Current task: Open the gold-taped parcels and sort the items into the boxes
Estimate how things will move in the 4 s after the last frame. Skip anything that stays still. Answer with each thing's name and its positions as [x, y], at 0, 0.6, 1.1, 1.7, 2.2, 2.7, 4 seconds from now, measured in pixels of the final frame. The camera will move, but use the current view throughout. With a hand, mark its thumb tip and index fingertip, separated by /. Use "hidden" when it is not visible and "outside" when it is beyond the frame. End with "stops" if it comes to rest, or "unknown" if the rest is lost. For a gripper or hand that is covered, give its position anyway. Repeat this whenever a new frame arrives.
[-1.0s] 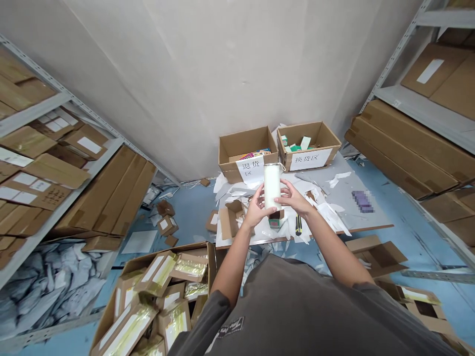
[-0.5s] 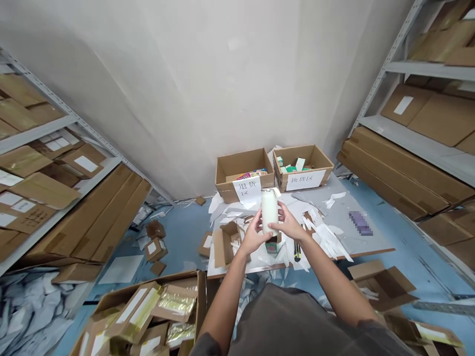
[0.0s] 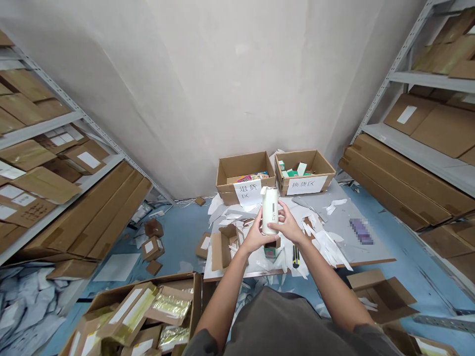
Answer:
white cylindrical bottle: [270, 211] [268, 209] [268, 213] [269, 219] [271, 229] [272, 238] hidden
left hand: [277, 235]/[264, 206] [277, 232]/[259, 204] [276, 236]/[258, 208] [275, 243]/[263, 213] [273, 221]/[274, 206] [274, 235]/[278, 226] [270, 245]/[270, 237]
right hand: [268, 224]/[276, 200] [268, 223]/[274, 202] [267, 229]/[274, 206] [268, 234]/[275, 207] [271, 241]/[274, 219] unknown

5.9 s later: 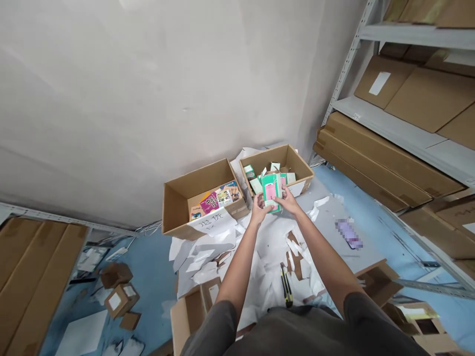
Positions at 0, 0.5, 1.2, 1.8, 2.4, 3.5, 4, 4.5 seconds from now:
green and pink product box: [272, 190] [270, 173] [265, 186] stops
small open cardboard box: [197, 311] [197, 311] [197, 311] [217, 297] [232, 293] outside hidden hidden
left hand: [273, 206]/[261, 192] [270, 179]/[263, 175] [243, 235]/[237, 222] outside/[210, 341] outside/[221, 354] outside outside/[329, 331] outside
right hand: [273, 198]/[277, 188] [273, 176]/[274, 169] [247, 227]/[247, 214] [204, 349]/[195, 332] outside/[231, 351] outside [386, 350]/[383, 322] outside

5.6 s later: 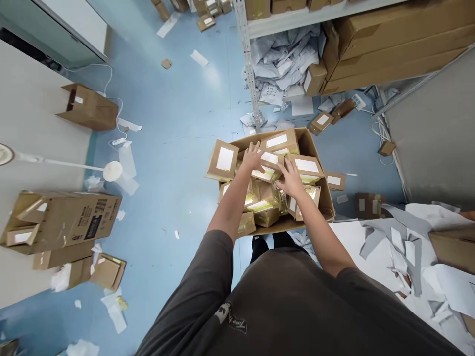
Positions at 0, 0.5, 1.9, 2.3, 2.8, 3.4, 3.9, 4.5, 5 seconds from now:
gold-taped parcel with white label: [267, 164] [267, 169] [314, 238] [374, 303] [366, 295] [380, 297] [396, 316] [404, 314] [390, 296]
left hand: [266, 174]/[265, 149] [265, 180]/[267, 155] [297, 248]/[327, 234] [348, 296]/[396, 307] [354, 297]/[378, 298] [355, 298]/[376, 300] [406, 310]/[414, 302] [384, 306]/[405, 306] [377, 289]/[392, 279]
right hand: [275, 182]/[277, 162] [275, 185]/[276, 163] [307, 258]/[328, 237] [353, 311]/[391, 309] [349, 304]/[376, 300] [380, 314]/[378, 305] [415, 335]/[417, 327] [393, 329]/[406, 324] [386, 310]/[406, 309]

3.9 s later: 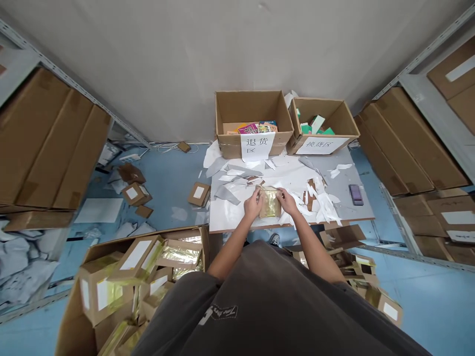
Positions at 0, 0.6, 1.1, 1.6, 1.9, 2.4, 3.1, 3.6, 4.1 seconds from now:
left hand: [263, 198]/[260, 189] [264, 208]/[263, 194] [258, 206]/[252, 193] [262, 197]/[261, 191] [255, 193]/[250, 184] [257, 199]/[251, 188] [263, 217]/[258, 194] stops
right hand: [276, 196]/[275, 190] [276, 207]/[274, 197] [271, 202]/[270, 189] [274, 195]/[272, 189] [274, 194]/[272, 183] [271, 193]/[269, 183] [299, 213]/[298, 207] [295, 215]/[299, 211] unknown

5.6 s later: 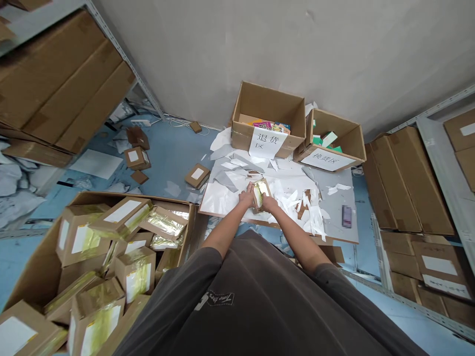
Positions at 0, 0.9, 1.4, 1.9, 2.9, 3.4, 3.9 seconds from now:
black and yellow utility knife: hidden [275, 209] [277, 200] [275, 198] [275, 217] [274, 217] [280, 223]
left hand: [258, 209]/[255, 186] [257, 209]/[256, 185] [259, 212]/[260, 199] [261, 213]/[264, 205] [256, 218]/[261, 200] [256, 217]/[262, 200] [260, 210]/[263, 195]
right hand: [258, 209]/[262, 196] [276, 217]/[275, 208] [268, 204]/[277, 200] [268, 204]/[276, 197] [276, 216]/[277, 222] [275, 217]/[276, 222] [284, 223]/[280, 228]

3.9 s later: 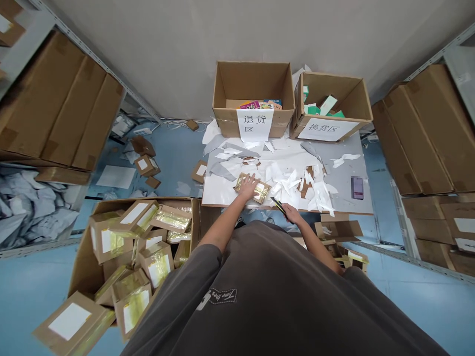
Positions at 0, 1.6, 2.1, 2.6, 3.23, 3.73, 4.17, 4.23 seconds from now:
black and yellow utility knife: [279, 205] hidden [264, 190] [272, 180] [266, 193] [268, 197] hidden hidden
left hand: [258, 195]/[259, 180] [245, 189]/[238, 182] [242, 195]/[249, 191] [252, 200]/[256, 190] stops

